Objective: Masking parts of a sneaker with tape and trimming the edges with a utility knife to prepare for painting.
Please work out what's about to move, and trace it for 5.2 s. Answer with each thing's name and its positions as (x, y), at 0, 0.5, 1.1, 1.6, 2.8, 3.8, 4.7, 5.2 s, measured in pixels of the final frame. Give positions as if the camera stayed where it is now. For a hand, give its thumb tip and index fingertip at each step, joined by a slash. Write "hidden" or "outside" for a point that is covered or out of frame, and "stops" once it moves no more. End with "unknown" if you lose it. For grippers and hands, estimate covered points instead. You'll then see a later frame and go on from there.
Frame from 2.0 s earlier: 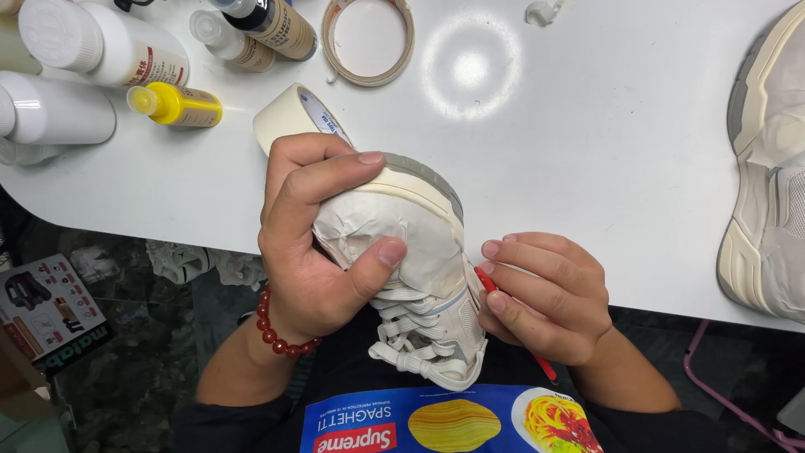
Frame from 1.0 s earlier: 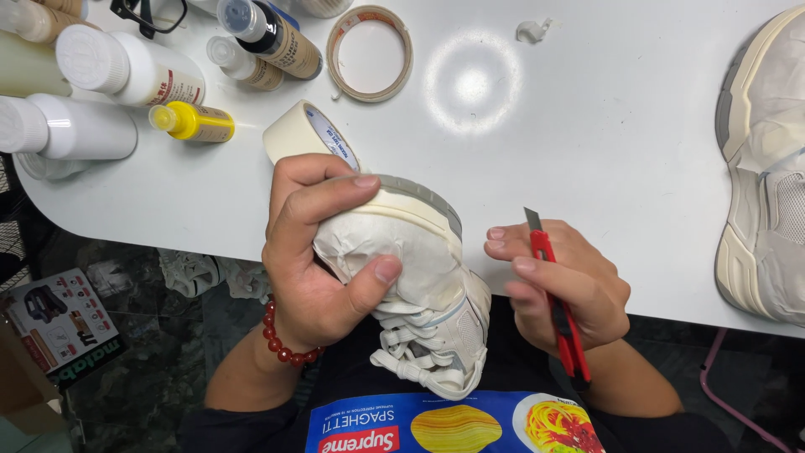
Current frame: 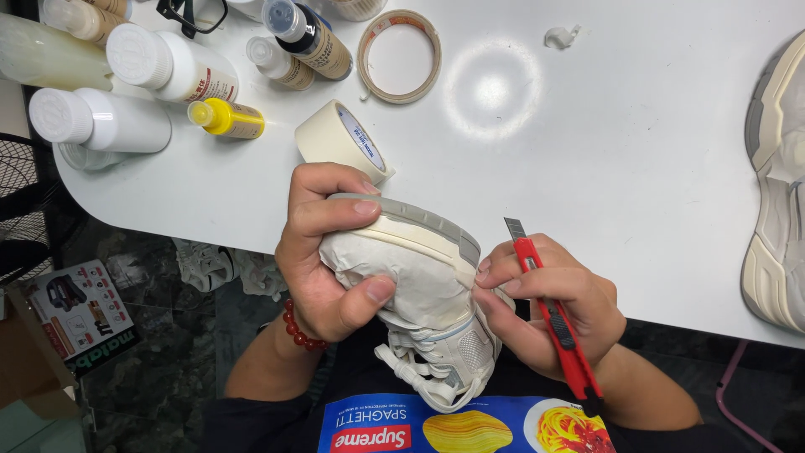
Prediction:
white sneaker with masked toe: (421, 297) (416, 314) (404, 326) (400, 333) (401, 317) stops
red utility knife: (553, 315) (559, 322) (558, 345) (551, 362) (609, 296) (578, 303) stops
left hand: (387, 282)/(369, 209) (417, 310)/(390, 240) (431, 330)/(397, 270) (435, 342)/(406, 280) (400, 319)/(378, 252) (394, 304)/(374, 236) stops
right hand: (478, 297)/(514, 278) (479, 308)/(523, 285) (481, 318)/(520, 301) (477, 317)/(514, 318) (593, 286)/(556, 270) (535, 294)/(530, 276) (538, 301)/(529, 280) (539, 293)/(530, 272)

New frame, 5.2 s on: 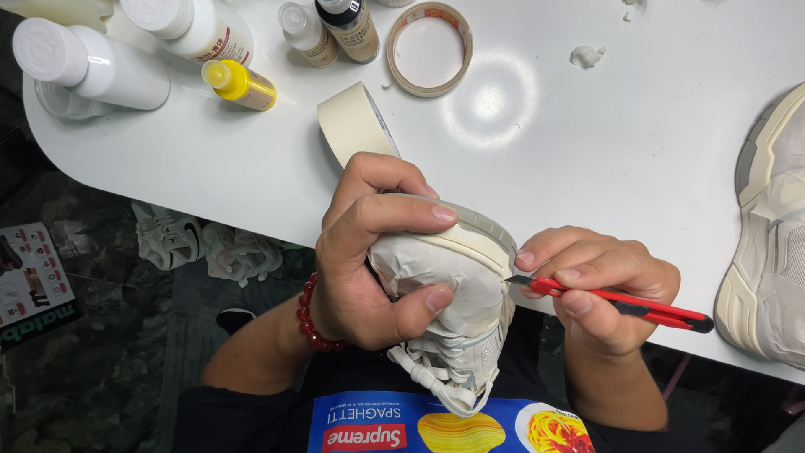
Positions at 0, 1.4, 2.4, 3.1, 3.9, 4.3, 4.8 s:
white sneaker with masked toe: (453, 302) (454, 293) (456, 292) (456, 292) (454, 286) (455, 282) (453, 272)
red utility knife: (611, 302) (580, 316) (557, 319) (568, 321) (575, 315) stops
left hand: (443, 287)/(439, 215) (459, 274)/(452, 202) (464, 275)/(461, 206) (465, 278)/(461, 206) (454, 265)/(448, 194) (447, 261)/(436, 191) (410, 242)/(399, 175)
right hand: (572, 293)/(568, 271) (512, 264)/(565, 276) (496, 272)/(536, 275) (503, 272)/(555, 277) (503, 265)/(558, 285) (511, 277)/(562, 296) (518, 282)/(554, 296)

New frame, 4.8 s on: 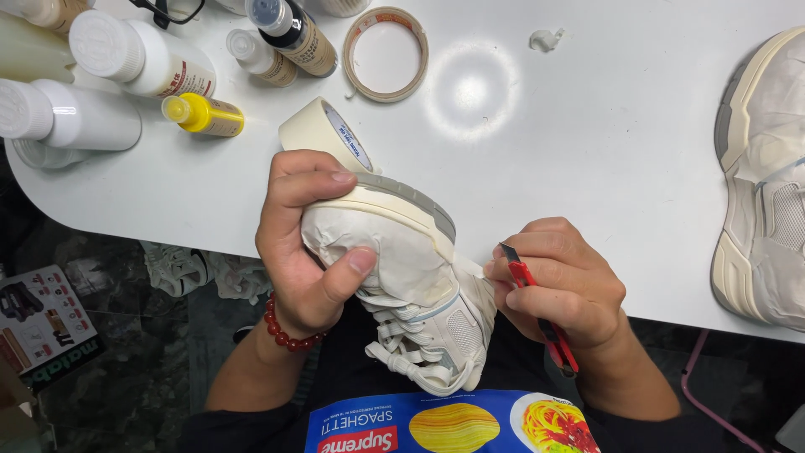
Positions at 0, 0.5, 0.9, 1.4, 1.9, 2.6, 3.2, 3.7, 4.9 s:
white sneaker with masked toe: (409, 279) (405, 286) (408, 303) (399, 299) (395, 290) (414, 276) (431, 262) stops
red utility knife: (538, 310) (603, 262) (589, 127) (539, 122) (565, 140) (505, 262) (545, 295) (534, 301) (524, 306)
trimmed scrap of masking tape: (469, 267) (502, 216) (500, 112) (483, 124) (494, 113) stops
left hand: (363, 254)/(343, 189) (340, 260)/(324, 196) (323, 285)/(306, 220) (323, 268)/(311, 201) (326, 255)/(312, 187) (410, 245)/(343, 183) (434, 243)/(379, 168) (432, 246)/(373, 174) (431, 252)/(370, 185)
right hand: (483, 281)/(513, 292) (532, 237)/(583, 226) (526, 110)/(557, 105) (490, 114)/(517, 99) (503, 123)/(536, 109) (451, 257)/(473, 217) (512, 276)/(510, 251) (490, 282)/(494, 259) (486, 304)/(487, 283)

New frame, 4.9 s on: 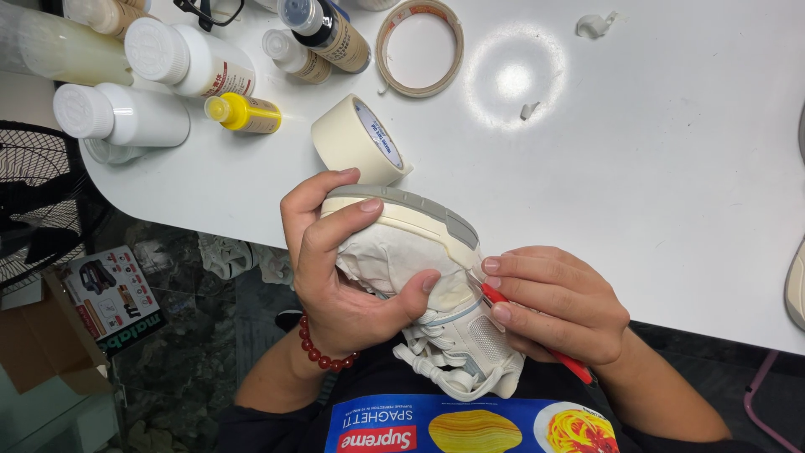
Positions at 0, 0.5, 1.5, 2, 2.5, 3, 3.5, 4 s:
white sneaker with masked toe: (430, 287) (430, 290) (432, 294) (432, 294) (432, 290) (433, 290) (434, 291) (422, 308)
red utility knife: (532, 330) (539, 328) (532, 291) (540, 283) (536, 300) (542, 297) (564, 281) (550, 324)
left hand: (436, 268)/(369, 204) (431, 269)/(368, 204) (450, 278)/(392, 209) (454, 280)/(392, 211) (443, 274)/(381, 203) (444, 274)/(382, 204) (444, 271)/(385, 203) (435, 301)/(356, 250)
right hand: (492, 324)/(494, 302) (496, 313)/(498, 298) (471, 285)/(498, 276) (478, 288)/(509, 274) (468, 274)/(499, 279) (472, 279)/(505, 280) (491, 275)/(524, 273) (479, 314)/(516, 300)

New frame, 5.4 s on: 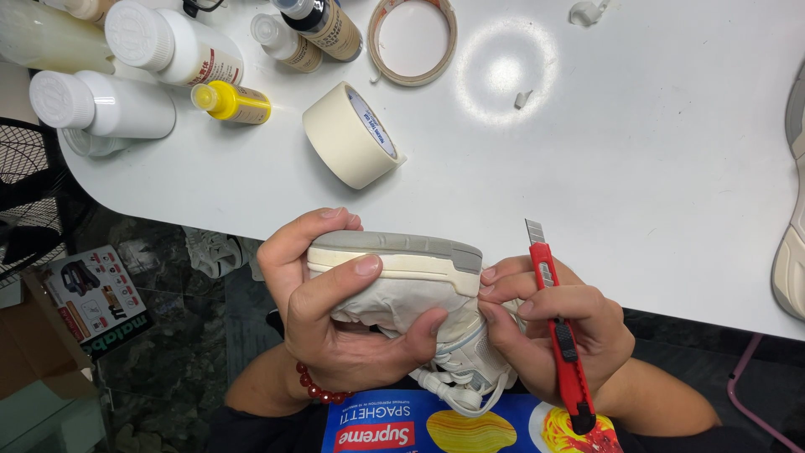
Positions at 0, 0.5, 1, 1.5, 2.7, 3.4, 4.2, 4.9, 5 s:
white sneaker with masked toe: (425, 312) (429, 316) (433, 323) (426, 315) (429, 291) (434, 296) (437, 316) (488, 222) (487, 213)
red utility knife: (560, 326) (562, 311) (566, 316) (577, 311) (653, 227) (643, 92) (677, 74) (654, 65) (645, 70)
tiny sliver of masking tape: hidden hidden hidden hidden (558, 201) (561, 104) hidden hidden hidden
left hand: (446, 310)/(365, 260) (456, 316)/(377, 266) (472, 323)/(399, 279) (467, 314)/(392, 265) (446, 275)/(378, 218) (414, 268)/(348, 211) (421, 297)/(348, 245) (487, 141)/(483, 52) (488, 131)/(484, 42)
right hand: (485, 315)/(525, 299) (490, 309)/(529, 289) (499, 307)/(532, 289) (501, 309)/(541, 286) (572, 218)/(617, 204) (581, 100)/(597, 82) (633, 129)/(648, 82) (614, 27)/(625, 42) (606, 29)/(621, 52)

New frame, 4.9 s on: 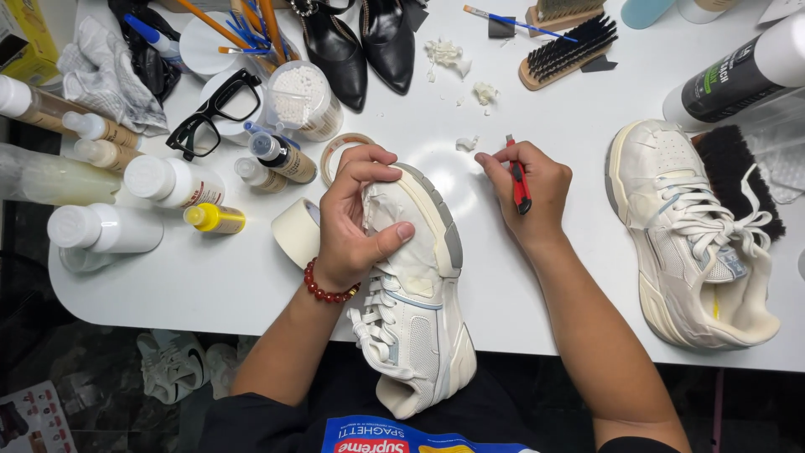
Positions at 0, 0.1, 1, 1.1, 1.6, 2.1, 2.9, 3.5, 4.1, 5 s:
white sneaker with masked toe: (415, 287) (414, 281) (402, 258) (400, 259) (399, 268) (425, 280) (429, 281) (428, 278) (428, 276) (424, 282)
red utility knife: (517, 176) (512, 179) (525, 181) (524, 187) (498, 192) (487, 260) (491, 262) (489, 259) (487, 253) (485, 261)
left hand: (406, 231)/(397, 176) (407, 224)/(398, 170) (418, 229)/(404, 168) (418, 232)/(402, 169) (410, 234)/(396, 164) (437, 273)/(449, 176) (438, 290)/(440, 188) (435, 285)/(435, 195) (432, 281)/(429, 189) (433, 279)/(415, 206)
right hand: (486, 155)/(496, 163) (482, 156)/(496, 169) (507, 160)/(512, 160) (507, 159)/(513, 164) (468, 172)/(469, 168) (434, 262)/(440, 235) (445, 252)/(445, 233) (448, 248)/(447, 233) (452, 245)/(449, 230) (446, 263)/(451, 240)

